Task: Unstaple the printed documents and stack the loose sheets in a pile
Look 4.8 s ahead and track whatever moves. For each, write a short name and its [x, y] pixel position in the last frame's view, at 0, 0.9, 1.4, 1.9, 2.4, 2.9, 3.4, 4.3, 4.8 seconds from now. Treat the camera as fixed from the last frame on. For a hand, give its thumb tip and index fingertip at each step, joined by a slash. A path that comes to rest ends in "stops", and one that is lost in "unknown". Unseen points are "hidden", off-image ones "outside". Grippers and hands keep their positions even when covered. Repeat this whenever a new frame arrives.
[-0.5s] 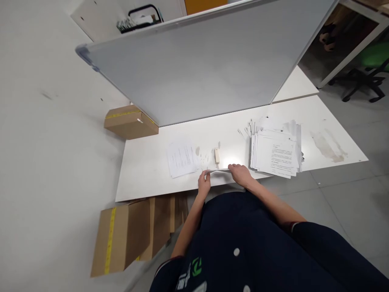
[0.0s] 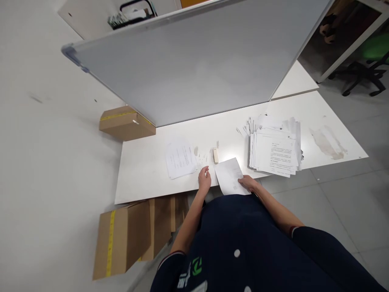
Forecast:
white paper document: [231, 177] [231, 175] [235, 174] [253, 166] [274, 156] stops
white paper document: [180, 159] [180, 159] [180, 159] [180, 159] [179, 158] [179, 157] [191, 160] [205, 164] [206, 165]
left hand: [208, 172]/[208, 166] [213, 170]/[216, 161] [211, 172]/[212, 163] [190, 172]/[185, 165] [190, 170]/[184, 163] [180, 168]/[180, 164] [196, 174]/[197, 172] [209, 171]/[209, 169] [210, 172]/[210, 170]

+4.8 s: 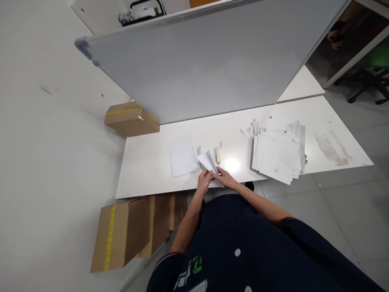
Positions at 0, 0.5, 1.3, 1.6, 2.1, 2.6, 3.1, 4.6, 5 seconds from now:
white paper document: [208, 165] [210, 172] [213, 167] [216, 172] [214, 170] [217, 171] [234, 178] [237, 176] [278, 161]
left hand: [212, 171]/[213, 170] [197, 175]/[199, 174] [202, 173]/[202, 169] [206, 173]/[208, 168] [205, 171]/[208, 167] [207, 173]/[209, 171] [214, 171]/[218, 159] [208, 170]/[211, 162] [193, 172]/[189, 168]
right hand: [214, 174]/[212, 169] [223, 172]/[219, 169] [223, 171]/[220, 169] [223, 172]/[221, 170] [223, 170]/[220, 170] [228, 174]/[225, 173] [240, 179]/[239, 180] [245, 177]/[244, 177] [287, 164]/[290, 162]

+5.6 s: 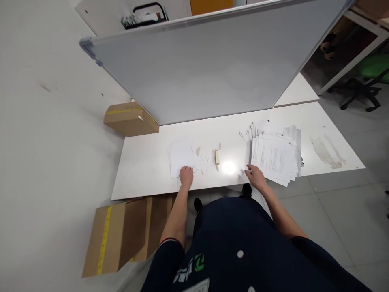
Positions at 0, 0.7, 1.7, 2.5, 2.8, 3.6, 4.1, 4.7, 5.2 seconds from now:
white paper document: [182, 157] [194, 166] [215, 170] [214, 171] [213, 172] [212, 176] [215, 167] [216, 170] [217, 170]
left hand: [192, 169]/[192, 168] [204, 179]/[204, 181] [193, 169]/[188, 165] [188, 169]/[191, 171] [195, 177]/[197, 178] [200, 175]/[201, 176] [206, 172]/[205, 167] stops
right hand: [246, 170]/[246, 166] [207, 169]/[207, 174] [224, 174]/[223, 177] [222, 175]/[221, 177] [219, 174]/[219, 178] [219, 178]/[216, 175] [222, 171]/[219, 168] [222, 172]/[221, 170] [222, 171]/[221, 172]

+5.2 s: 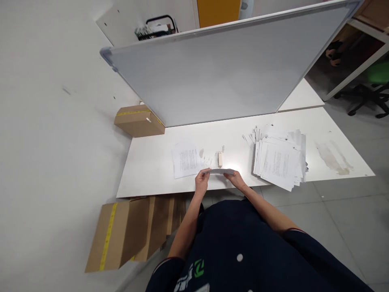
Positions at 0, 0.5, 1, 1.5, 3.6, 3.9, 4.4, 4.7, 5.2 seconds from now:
white paper document: [220, 172] [219, 176] [220, 181] [228, 182] hidden [280, 163] stops
white paper document: [187, 160] [187, 160] [187, 160] [187, 160] [187, 160] [187, 160] [187, 156] [187, 156] [209, 165]
left hand: [209, 173]/[210, 170] [211, 180]/[207, 170] [209, 181]/[212, 177] [211, 176]/[210, 171] [196, 173]/[191, 169] [197, 174]/[191, 169] [194, 172]/[193, 170] [193, 170]/[195, 171] [217, 181]/[216, 182]
right hand: [225, 173]/[223, 174] [239, 175]/[235, 177] [235, 178]/[231, 179] [234, 181]/[233, 183] unknown

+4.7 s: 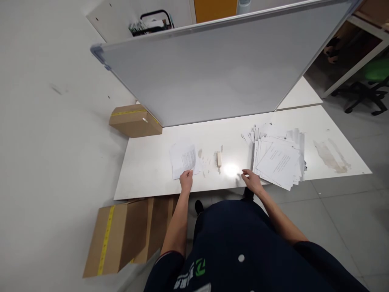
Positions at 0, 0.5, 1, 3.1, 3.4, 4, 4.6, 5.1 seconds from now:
white paper document: [185, 160] [208, 167] [209, 173] [212, 171] [215, 167] [218, 169] [215, 174] [218, 177]
left hand: [192, 171]/[194, 171] [216, 182]/[216, 182] [212, 173]/[212, 172] unknown
right hand: [242, 175]/[241, 171] [216, 172]/[215, 176] [213, 183]/[212, 175] [222, 174]/[219, 172] [227, 169]/[223, 166] [226, 167]/[223, 166] [232, 172]/[229, 173] [231, 175]/[228, 176]

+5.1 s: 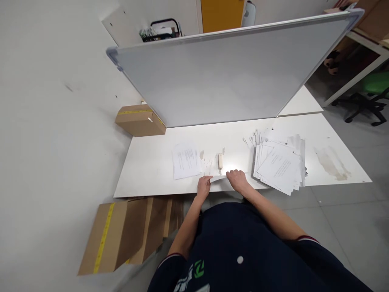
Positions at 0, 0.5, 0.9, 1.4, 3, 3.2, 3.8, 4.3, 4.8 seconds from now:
white paper document: [219, 178] [225, 178] [232, 185] [236, 184] [279, 166] stops
white paper document: [185, 161] [185, 161] [185, 161] [185, 161] [185, 161] [184, 160] [188, 160] [208, 173] [210, 173]
left hand: [212, 181]/[213, 177] [206, 175]/[207, 173] [209, 176]/[211, 173] [215, 173]/[218, 166] [194, 173]/[191, 165] [193, 170]/[191, 166] [195, 171]/[196, 174] [209, 173]/[211, 175] [214, 176]/[213, 176]
right hand: [232, 178]/[229, 178] [232, 176]/[230, 177] [235, 187]/[234, 187] [237, 184]/[237, 184] [287, 170]/[295, 167] [269, 172]/[274, 167] [227, 172]/[225, 171] [217, 172]/[210, 172] [217, 175]/[213, 173]

